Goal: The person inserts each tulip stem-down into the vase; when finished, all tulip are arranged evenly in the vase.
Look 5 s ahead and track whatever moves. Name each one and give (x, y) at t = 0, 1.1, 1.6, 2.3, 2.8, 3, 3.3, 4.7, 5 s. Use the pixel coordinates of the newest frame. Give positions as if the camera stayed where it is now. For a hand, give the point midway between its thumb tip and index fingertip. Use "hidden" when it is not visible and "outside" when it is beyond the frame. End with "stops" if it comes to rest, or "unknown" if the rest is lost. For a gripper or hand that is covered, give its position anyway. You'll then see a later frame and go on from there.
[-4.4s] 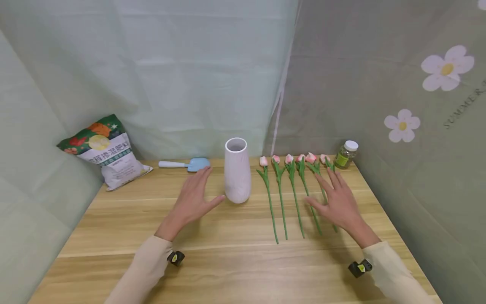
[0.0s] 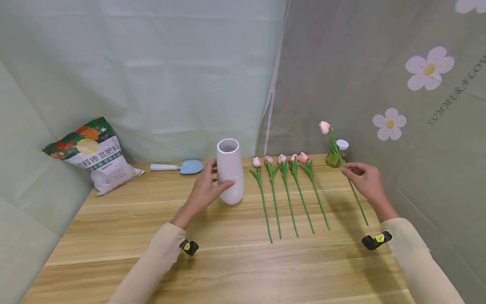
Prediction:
pink tulip with green stem: (344, 165) (323, 130) (314, 114) (314, 89) (307, 85) (301, 87) (289, 94) (264, 121) (258, 125)
right hand: (336, 168) (313, 139) (302, 123) (297, 99) (287, 92) (280, 95) (269, 101) (246, 130) (241, 133)

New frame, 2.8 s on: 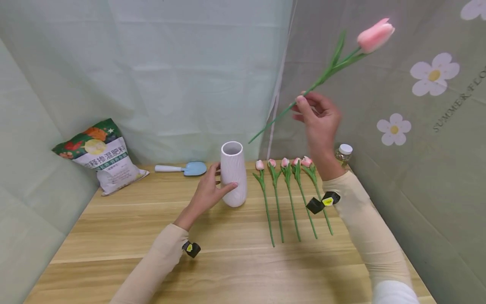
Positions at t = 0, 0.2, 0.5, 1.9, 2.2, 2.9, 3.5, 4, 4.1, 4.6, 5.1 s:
pink tulip with green stem: (311, 89) (304, 91) (292, 98) (268, 124) (262, 128) (250, 136) (245, 143) (227, 149) stops
right hand: (291, 96) (283, 98) (272, 105) (250, 133) (245, 136) (237, 143) (233, 150) (233, 151) (234, 152) (249, 156) (276, 160)

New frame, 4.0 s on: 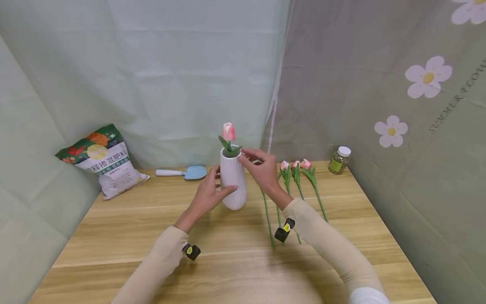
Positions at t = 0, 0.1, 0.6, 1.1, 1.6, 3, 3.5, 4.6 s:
right hand: (232, 153) (233, 154) (248, 158) (275, 162) (297, 167) (311, 186) (310, 188) (309, 191)

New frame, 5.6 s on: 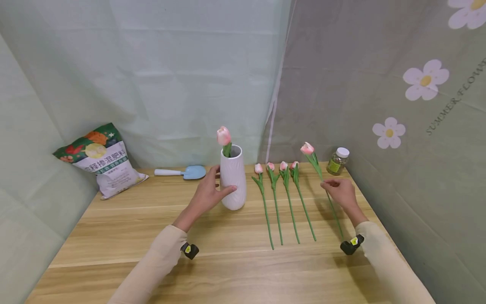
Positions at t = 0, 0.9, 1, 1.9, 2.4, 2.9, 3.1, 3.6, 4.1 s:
pink tulip with green stem: (322, 179) (315, 161) (313, 158) (304, 139) (306, 125) (307, 106) (308, 101) (297, 98) (278, 109)
right hand: (316, 183) (305, 164) (304, 161) (294, 142) (294, 128) (293, 111) (294, 104) (282, 101) (264, 114)

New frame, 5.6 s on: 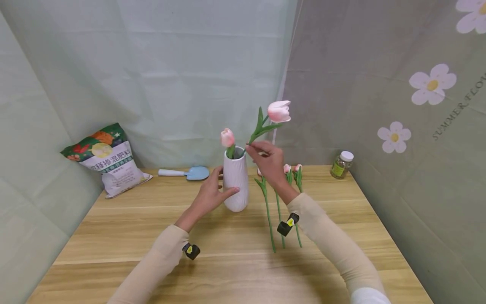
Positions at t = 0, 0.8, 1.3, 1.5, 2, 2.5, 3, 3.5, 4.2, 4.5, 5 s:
pink tulip with green stem: (251, 141) (246, 149) stops
right hand: (239, 147) (234, 156) (238, 157) (247, 158) (275, 165) (290, 172) (297, 180) (297, 188) (295, 193) stops

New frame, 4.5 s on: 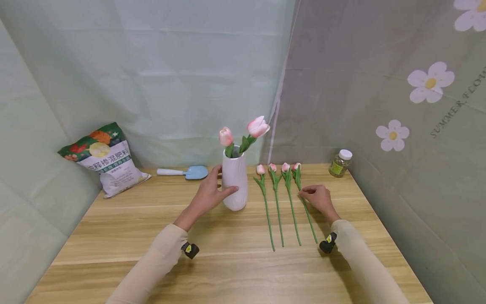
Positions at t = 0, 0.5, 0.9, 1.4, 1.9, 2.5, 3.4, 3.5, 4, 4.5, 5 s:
pink tulip with green stem: (301, 191) (301, 191) (303, 191) (308, 186) (313, 174) (310, 163) (300, 133) (298, 130) (294, 114) (295, 98) (292, 94)
right hand: (293, 192) (293, 193) (295, 194) (302, 189) (306, 177) (301, 166) (289, 137) (287, 135) (283, 118) (284, 102) (279, 99)

